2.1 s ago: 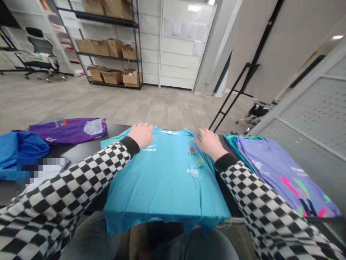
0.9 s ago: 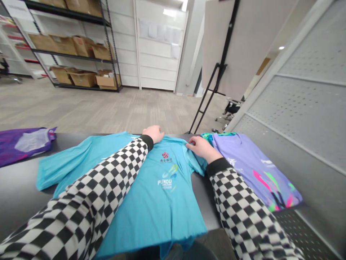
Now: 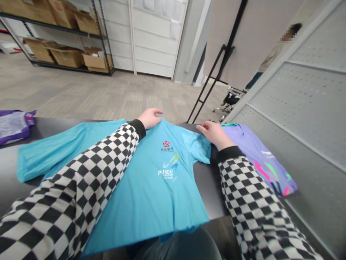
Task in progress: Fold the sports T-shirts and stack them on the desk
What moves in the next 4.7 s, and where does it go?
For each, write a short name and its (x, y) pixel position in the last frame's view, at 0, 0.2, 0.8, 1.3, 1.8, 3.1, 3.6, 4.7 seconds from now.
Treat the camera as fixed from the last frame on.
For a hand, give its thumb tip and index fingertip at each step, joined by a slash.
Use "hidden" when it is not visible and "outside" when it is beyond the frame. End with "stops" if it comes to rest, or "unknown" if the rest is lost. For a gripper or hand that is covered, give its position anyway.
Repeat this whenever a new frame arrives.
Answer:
turquoise sports T-shirt: (145, 177) (146, 177) (146, 178) (146, 177) (149, 177) (141, 180) (139, 172) (124, 195)
left hand: (161, 120)/(163, 114) (160, 122)/(163, 115) (161, 121)/(164, 117) (161, 117)/(162, 113) (182, 140)/(175, 127) (129, 134)/(127, 123) (131, 131)/(127, 119) outside
right hand: (197, 127)/(201, 131) (197, 138)/(200, 138) (191, 132)/(193, 133) (201, 142)/(201, 143) (179, 142)/(182, 130) (156, 137)/(157, 125) (150, 134)/(155, 121) outside

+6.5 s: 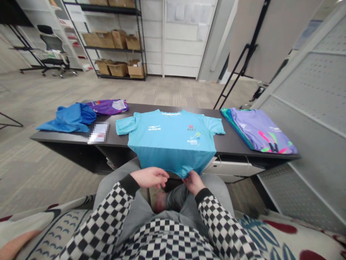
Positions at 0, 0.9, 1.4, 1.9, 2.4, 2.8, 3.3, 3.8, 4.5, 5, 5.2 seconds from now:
turquoise sports T-shirt: (171, 142) (170, 146) (171, 148) (170, 149) (170, 147) (171, 145) (171, 145) (170, 145) (173, 144) (172, 148) (172, 148)
left hand: (157, 156)/(158, 159) (178, 116)/(178, 112) (179, 115)/(178, 110) (180, 113)/(179, 108) (179, 115)/(181, 114) (185, 120)/(184, 114) (185, 120)/(184, 112) (185, 120)/(184, 113) (185, 119)/(185, 115) (184, 117)/(184, 115) (186, 115)/(184, 115)
right hand: (186, 170)/(188, 170) (173, 175)/(176, 177) (171, 181)/(175, 182) (170, 182)/(173, 183) (171, 182)/(174, 181) (186, 171)/(189, 172) (184, 171)/(185, 173) (179, 169)/(180, 170) (190, 140)/(186, 142) (200, 119)/(201, 120) (201, 115)/(202, 116)

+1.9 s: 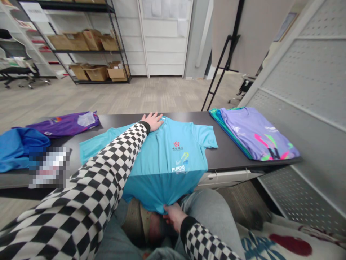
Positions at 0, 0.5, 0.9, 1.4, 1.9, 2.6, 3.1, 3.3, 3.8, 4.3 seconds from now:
left hand: (164, 121)/(162, 115) (162, 124)/(164, 122) (169, 129)/(169, 121) (170, 130)/(168, 119) (170, 129)/(168, 120) (169, 128)/(169, 123) (168, 126)/(168, 122) (170, 123)/(169, 123) (168, 114)/(167, 117) (174, 114)/(172, 118)
right hand: (162, 204)/(166, 204) (162, 205)/(167, 201) (179, 188)/(182, 188) (177, 187)/(178, 190) (171, 184)/(172, 185) (173, 163)/(169, 165) (187, 125)/(188, 126) (188, 120)/(189, 122) (188, 120)/(195, 124) (189, 122)/(197, 125)

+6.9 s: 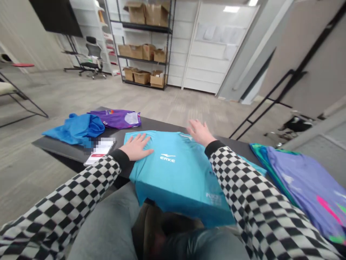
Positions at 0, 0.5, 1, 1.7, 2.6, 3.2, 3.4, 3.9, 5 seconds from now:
turquoise sports T-shirt: (184, 175) (184, 179) (186, 174) (188, 172) (189, 176) (188, 175) (187, 175) (187, 178) (174, 171)
left hand: (153, 150)/(150, 138) (182, 146)/(180, 135) (184, 141)/(180, 130) (181, 134)/(182, 126) (146, 179)/(152, 159) (141, 166)/(144, 147) (145, 168)/(145, 149) (146, 171)/(147, 151) (148, 173)/(149, 153)
right hand: (189, 129)/(189, 123) (205, 155)/(207, 144) (203, 147)/(206, 137) (207, 141)/(210, 133) (233, 196)/(231, 178) (266, 167)/(261, 164) (256, 161)/(254, 160) (240, 136)/(243, 141) (202, 137)/(199, 135)

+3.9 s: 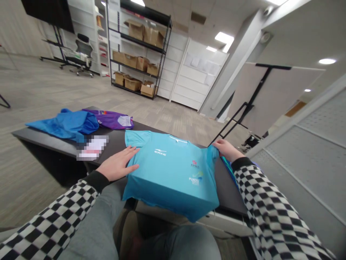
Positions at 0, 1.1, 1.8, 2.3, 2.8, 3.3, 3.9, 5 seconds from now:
turquoise sports T-shirt: (172, 173) (161, 168) (161, 166) (169, 165) (165, 167) (160, 168) stops
left hand: (138, 166)/(139, 150) (139, 168)/(140, 151) (193, 201)/(190, 205) (189, 200)/(186, 210) (186, 198)/(184, 205) (170, 196)/(169, 202) (170, 195)/(170, 206) (153, 144)/(148, 143)
right hand: (212, 143)/(214, 146) (185, 142)/(183, 140) (177, 148)/(177, 142) unknown

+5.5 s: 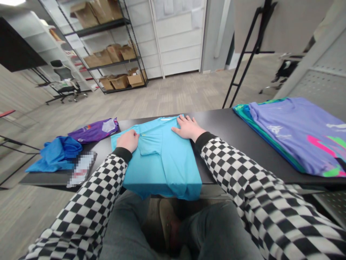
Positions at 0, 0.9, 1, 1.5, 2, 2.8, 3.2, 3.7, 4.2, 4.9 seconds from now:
left hand: (138, 134)/(136, 136) (174, 196)/(170, 189) (178, 194)/(178, 192) (192, 214)/(192, 195) (192, 234)/(194, 213) (191, 211)/(190, 204) (198, 211)/(201, 212) (183, 226)/(188, 215) (159, 133)/(157, 135) (168, 141)/(167, 135)
right hand: (171, 128)/(176, 118) (182, 116)/(180, 118) (183, 117)/(181, 119) (184, 111)/(184, 112) (183, 113)/(184, 112) (177, 115)/(182, 115) (180, 120)/(185, 119) (181, 126)/(186, 124) (184, 127)/(185, 125) (181, 123)/(181, 124)

